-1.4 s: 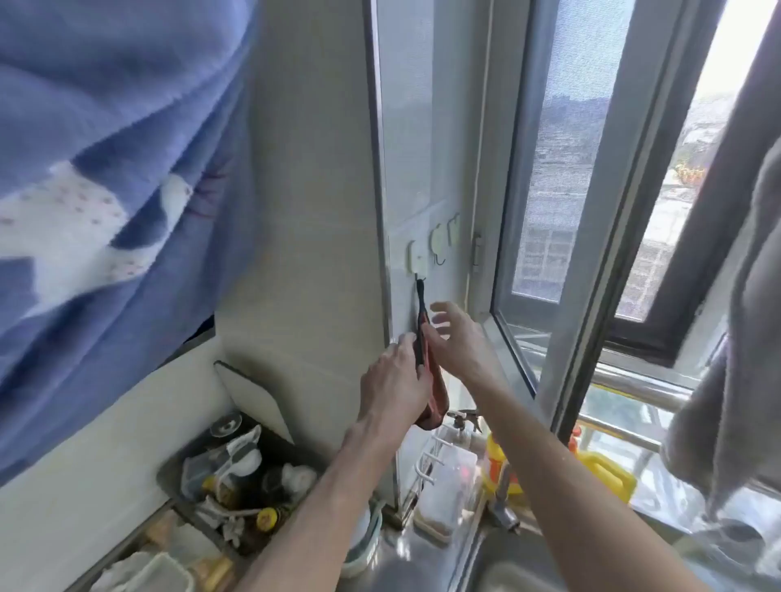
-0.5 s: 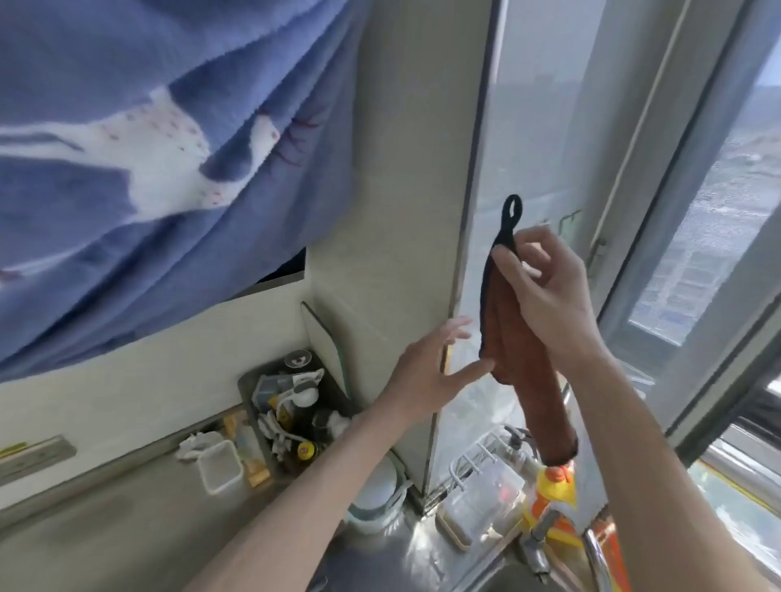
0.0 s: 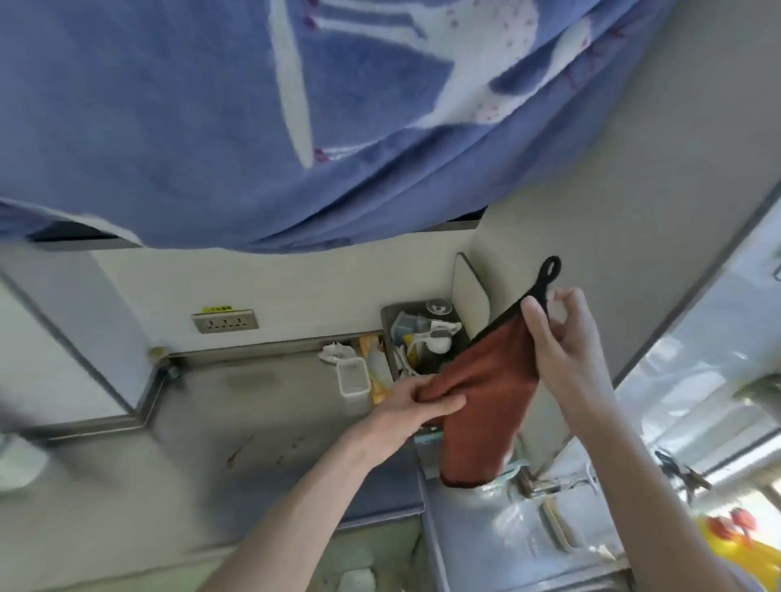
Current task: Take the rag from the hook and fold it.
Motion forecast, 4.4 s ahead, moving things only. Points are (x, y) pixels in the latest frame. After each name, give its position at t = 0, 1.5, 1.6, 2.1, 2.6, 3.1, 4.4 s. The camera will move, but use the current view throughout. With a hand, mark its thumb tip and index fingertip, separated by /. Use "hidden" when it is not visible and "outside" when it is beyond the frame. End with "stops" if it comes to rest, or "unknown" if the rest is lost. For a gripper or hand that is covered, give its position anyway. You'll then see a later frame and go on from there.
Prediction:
reddish-brown rag with black trim: (488, 391) (230, 398) (227, 402) (227, 399) (233, 390) (217, 373) (235, 361)
left hand: (465, 407)/(468, 396) (171, 390)/(176, 377) (164, 380)/(169, 374) (164, 374)/(164, 363) (162, 414)/(171, 381) (149, 373)/(154, 356) (179, 350)/(195, 347)
right hand: (527, 297)/(538, 307) (290, 399)/(276, 360) (292, 392)/(275, 359) (292, 349)/(282, 349) (299, 370)/(296, 346) (288, 354)/(294, 345) (277, 333)/(296, 320)

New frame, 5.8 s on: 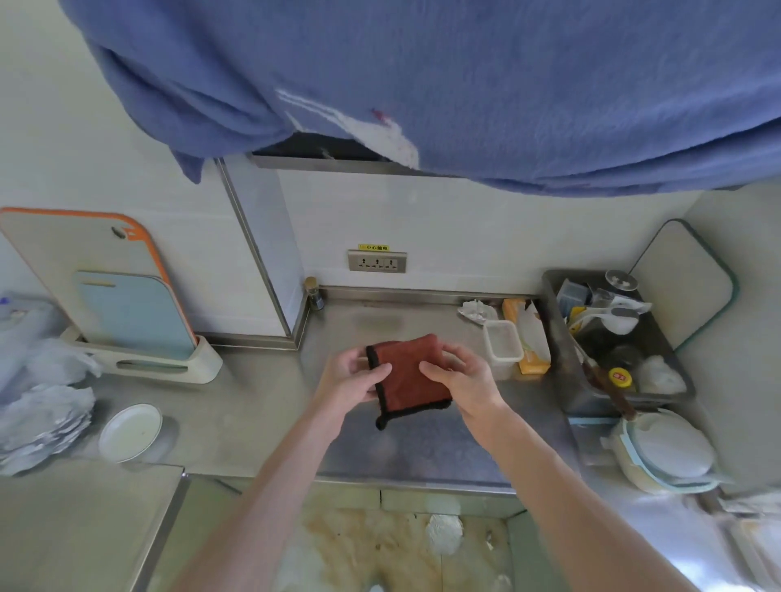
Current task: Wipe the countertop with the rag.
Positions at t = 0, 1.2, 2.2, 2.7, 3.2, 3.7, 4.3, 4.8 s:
reddish-brown rag with black trim: (409, 377) (357, 425) (391, 439) (408, 356) (440, 404) (436, 412) (407, 409) (549, 439)
left hand: (390, 371)/(386, 358) (325, 456)/(327, 409) (325, 458)/(335, 393) (324, 456)/(337, 390) (326, 457)/(340, 388) (347, 452)/(368, 379) stops
right hand: (420, 367)/(427, 349) (332, 452)/(344, 424) (379, 461)/(379, 439) (395, 372)/(395, 351) (425, 423)/(426, 400) (427, 435)/(425, 409) (396, 430)/(393, 404) (530, 449)/(539, 432)

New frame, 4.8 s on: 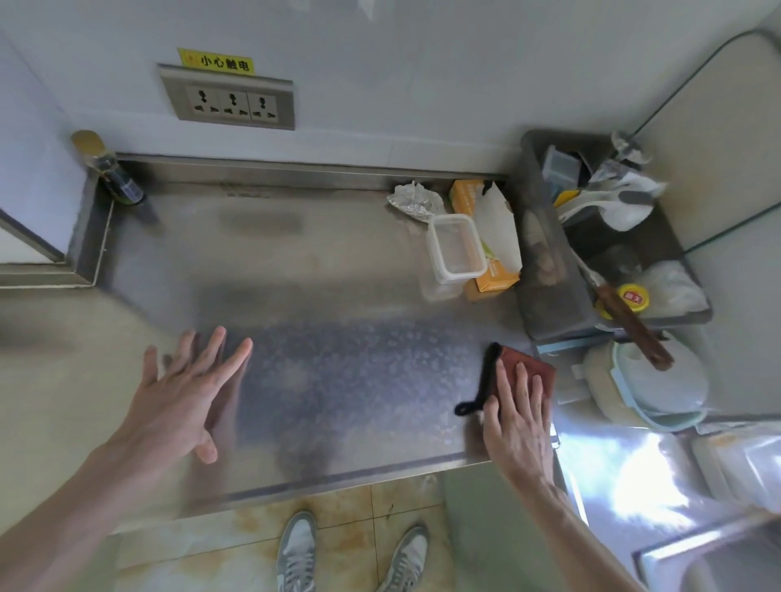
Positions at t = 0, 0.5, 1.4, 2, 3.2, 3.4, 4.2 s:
reddish-brown rag with black trim: (519, 381) (390, 377) (125, 410) (60, 402) (63, 468) (44, 468) (160, 451)
left hand: (219, 455)/(240, 326) (217, 455)/(226, 374) outside outside outside outside (5, 471)/outside
right hand: (497, 399)/(503, 369) (377, 415)/(377, 369) (130, 461)/(107, 413) (66, 456)/(39, 409) (29, 529)/(45, 473) (11, 533)/(17, 470) (131, 501)/(138, 446)

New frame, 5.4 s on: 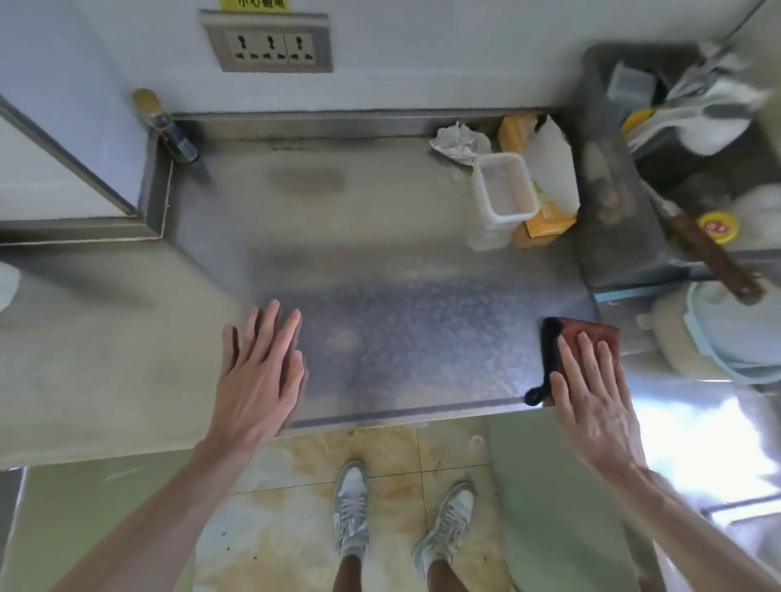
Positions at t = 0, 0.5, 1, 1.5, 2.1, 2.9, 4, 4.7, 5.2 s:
reddish-brown rag with black trim: (582, 352) (260, 334) (380, 253) (573, 335) (560, 315) outside (727, 479) outside outside
left hand: (291, 354)/(290, 317) (219, 362)/(223, 325) (366, 292)/(360, 253) (534, 347)/(530, 324) (427, 322)/(421, 300) (622, 406)/(616, 383) (717, 455)/(739, 434) outside outside
right hand: (566, 376)/(570, 343) (238, 384)/(232, 342) (364, 291)/(364, 250) (539, 352)/(559, 325) (532, 327)/(546, 298) (760, 441)/outside (696, 481)/(711, 466) outside outside

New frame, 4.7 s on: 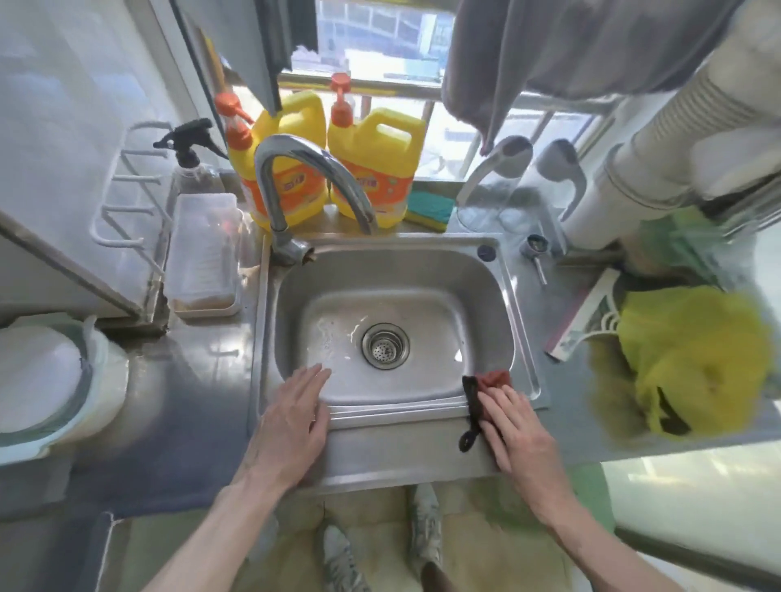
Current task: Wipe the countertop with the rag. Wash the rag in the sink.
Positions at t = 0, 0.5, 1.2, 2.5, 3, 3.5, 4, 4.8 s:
reddish-brown rag with black trim: (488, 394) (458, 399) (387, 335) (389, 301) (375, 294) (381, 310) (379, 308) (382, 317)
left hand: (320, 399)/(326, 364) (346, 372)/(350, 347) (323, 256)/(308, 273) (372, 273)/(370, 275) (351, 287)/(354, 290) (349, 321)/(330, 287) (344, 298)/(353, 307) (371, 286)/(376, 285)
right hand: (488, 423)/(486, 396) (450, 441)/(447, 401) (397, 326)/(385, 317) (399, 286)/(383, 285) (403, 276)/(381, 281) (411, 318)/(416, 295) (415, 283)/(413, 282) (399, 326)/(396, 324)

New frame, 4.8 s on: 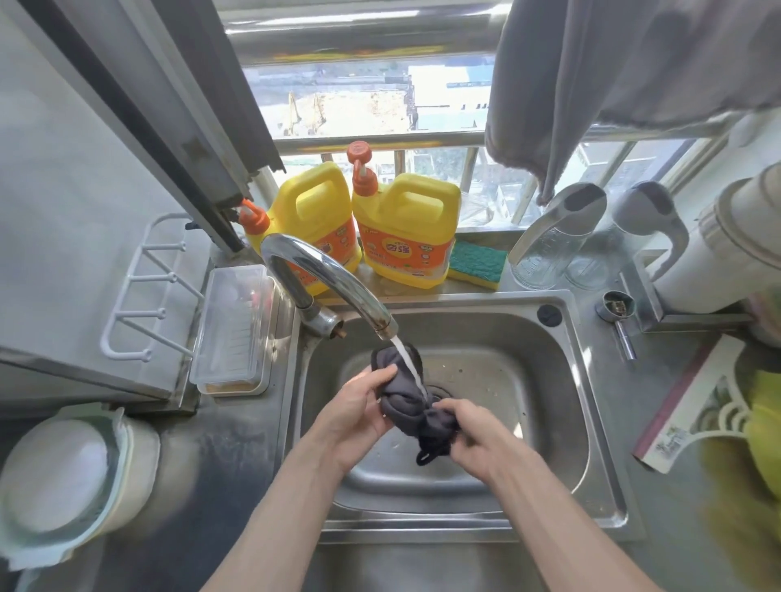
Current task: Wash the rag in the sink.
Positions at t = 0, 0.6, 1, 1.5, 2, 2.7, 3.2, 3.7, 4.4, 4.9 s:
reddish-brown rag with black trim: (414, 406) (411, 399) (414, 392) (422, 431) (414, 393) (420, 385) (426, 393) (422, 390) (426, 400) (429, 407)
left hand: (398, 374)/(408, 367) (414, 367)/(433, 381) (427, 376)/(447, 384) (419, 385)/(436, 391) (402, 379)/(401, 380) (411, 389)/(408, 375) (406, 383)/(416, 368) (397, 386)/(419, 375) (417, 370)/(437, 382) (412, 385)/(428, 408)
right hand: (435, 414)/(431, 414) (426, 373)/(423, 364) (406, 369)/(410, 386) (425, 356)/(420, 392) (420, 382)/(422, 377) (430, 362)/(424, 369) (442, 368)/(439, 384) (426, 381)/(424, 376) (410, 369)/(402, 391) (439, 367)/(424, 383)

